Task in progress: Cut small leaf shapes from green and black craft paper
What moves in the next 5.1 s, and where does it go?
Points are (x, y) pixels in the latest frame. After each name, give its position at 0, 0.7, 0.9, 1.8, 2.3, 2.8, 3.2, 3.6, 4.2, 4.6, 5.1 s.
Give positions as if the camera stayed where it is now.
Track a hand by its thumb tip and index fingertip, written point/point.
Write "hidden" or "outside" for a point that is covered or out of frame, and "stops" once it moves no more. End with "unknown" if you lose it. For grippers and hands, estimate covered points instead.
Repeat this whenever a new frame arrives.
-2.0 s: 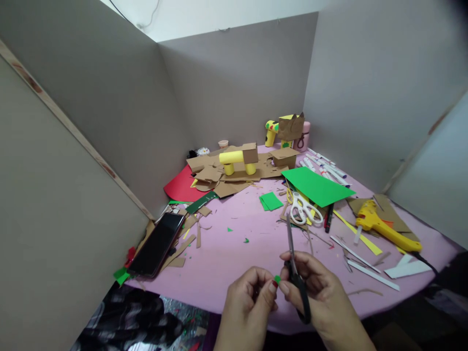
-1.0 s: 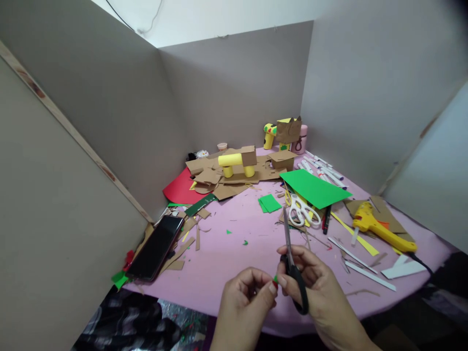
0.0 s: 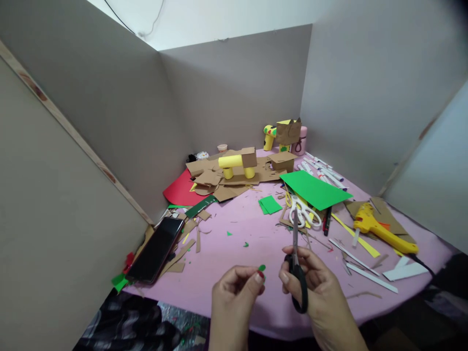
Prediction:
black-handled scissors: (295, 262) (288, 269) (285, 271) (283, 300) (283, 299) (283, 299) stops
small green paper leaf cutout: (262, 268) (273, 280) (273, 283) (267, 278) (268, 280) stops
left hand: (263, 275)/(262, 278) (279, 283)/(276, 296) (277, 286)/(272, 293) (271, 282)/(265, 286) (273, 285)/(267, 289) (272, 285)/(266, 288) (271, 284)/(266, 287) (271, 284)/(265, 287) (270, 283)/(265, 288) (268, 282)/(265, 285) (272, 282)/(267, 289)
right hand: (276, 273)/(282, 252) (271, 286)/(275, 259) (271, 287)/(272, 261) (281, 329)/(274, 294) (282, 321)/(276, 291) (281, 323)/(274, 290) (283, 324)/(273, 291) (282, 324)/(274, 292) (288, 328)/(274, 296) stops

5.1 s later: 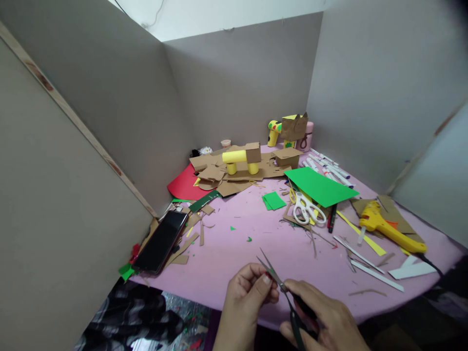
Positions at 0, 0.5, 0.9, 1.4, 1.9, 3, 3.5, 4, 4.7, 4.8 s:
black-handled scissors: (288, 295) (288, 296) (289, 297) (289, 297) (289, 298) (289, 298) (290, 299) (301, 255) stops
small green paper leaf cutout: (269, 275) (269, 274) (268, 275) (268, 274) (268, 275) (264, 271) (264, 268) (264, 266) (284, 280) (284, 280)
left hand: (277, 275)/(271, 282) (273, 274)/(270, 280) (271, 273)/(268, 281) (271, 274)/(270, 287) (270, 274)/(268, 288) (264, 266)/(265, 280) (264, 263)/(266, 277) (265, 265)/(262, 264) (284, 284)/(286, 282) (283, 283)/(286, 280)
right hand: (291, 318)/(278, 290) (292, 321)/(277, 290) (292, 322)/(277, 291) (289, 322)/(276, 291) (289, 325)/(275, 292) (293, 326)/(276, 293) (291, 323)/(277, 293) (312, 262)/(299, 246) (286, 283)/(276, 278) (285, 282)/(275, 277)

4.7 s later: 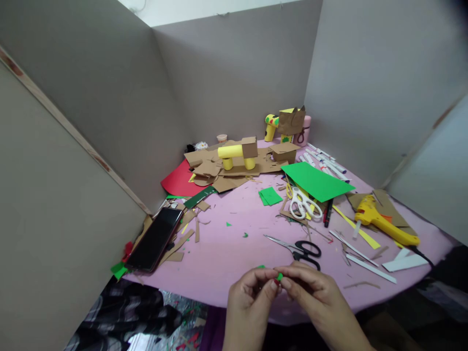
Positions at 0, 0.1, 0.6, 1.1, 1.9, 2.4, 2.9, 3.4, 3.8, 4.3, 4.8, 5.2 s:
small green paper leaf cutout: (279, 277) (279, 276) (278, 276) (277, 278) (277, 285) (277, 288) (277, 288) (277, 282) (276, 278) (274, 284) (277, 278) (275, 276)
left hand: (279, 281)/(281, 278) (278, 279)/(281, 276) (277, 277)/(279, 273) (275, 275)/(272, 272) (276, 276)/(278, 284) (276, 278)/(278, 287) (278, 279)/(276, 284) (273, 279)/(274, 292) (273, 276)/(273, 287) (273, 284)/(280, 295) (268, 283)/(273, 290) (272, 287)/(279, 283)
right hand: (281, 279)/(271, 274) (281, 278)/(270, 273) (279, 275)/(270, 273) (277, 274)/(281, 288) (278, 281)/(284, 297) (278, 284)/(283, 300) (278, 281)/(279, 298) (275, 283)/(275, 286) (278, 274)/(279, 290) (278, 282)/(277, 296) (277, 274)/(281, 296) (276, 277)/(276, 292)

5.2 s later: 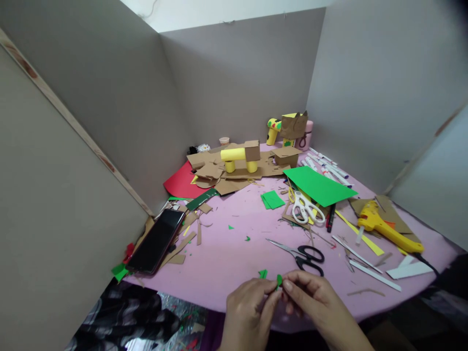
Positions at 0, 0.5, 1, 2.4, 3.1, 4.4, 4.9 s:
small green paper leaf cutout: (279, 281) (280, 283) (281, 281) (278, 288) (280, 292) (276, 288) (274, 284)
left hand: (276, 292)/(283, 288) (278, 296)/(285, 289) (277, 290)/(287, 286) (275, 280)/(274, 293) (279, 281)/(283, 300) (276, 279)/(278, 296) (278, 290)/(271, 290)
right hand: (280, 281)/(279, 297) (279, 281)/(279, 293) (280, 284)/(276, 289) (279, 295)/(280, 298) (281, 290)/(284, 304) (285, 280)/(285, 295) (278, 282)/(283, 295)

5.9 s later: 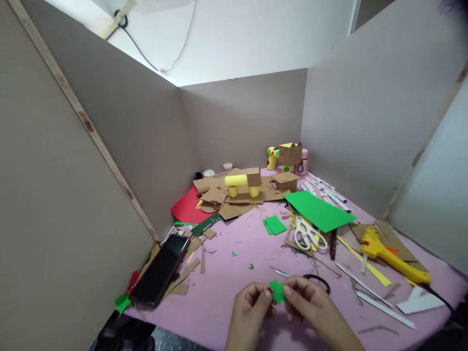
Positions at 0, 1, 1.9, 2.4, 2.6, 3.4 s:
left hand: (272, 287)/(271, 304) (273, 284)/(271, 291) (279, 292)/(279, 308) stops
right hand: (281, 285)/(284, 301) (275, 285)/(282, 302) (276, 292)/(277, 301) stops

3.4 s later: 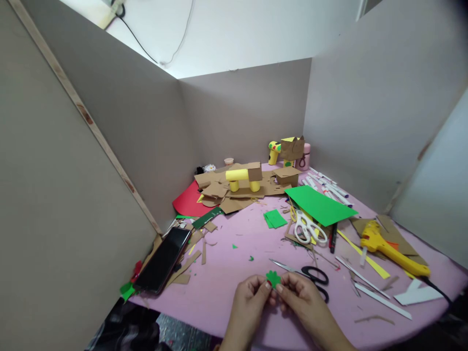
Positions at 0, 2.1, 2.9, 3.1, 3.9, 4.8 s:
small green paper leaf cutout: (273, 279) (244, 221) stops
green paper square: (276, 218) (276, 218) (274, 217) (272, 216) (309, 291) (283, 286)
green paper offcut: hidden (265, 292) (258, 262) (257, 255) stops
left hand: (275, 280)/(275, 296) (267, 273)/(263, 239) (278, 226)/(277, 222) (276, 223)/(275, 218) (292, 285)/(293, 294) (243, 225)/(249, 217)

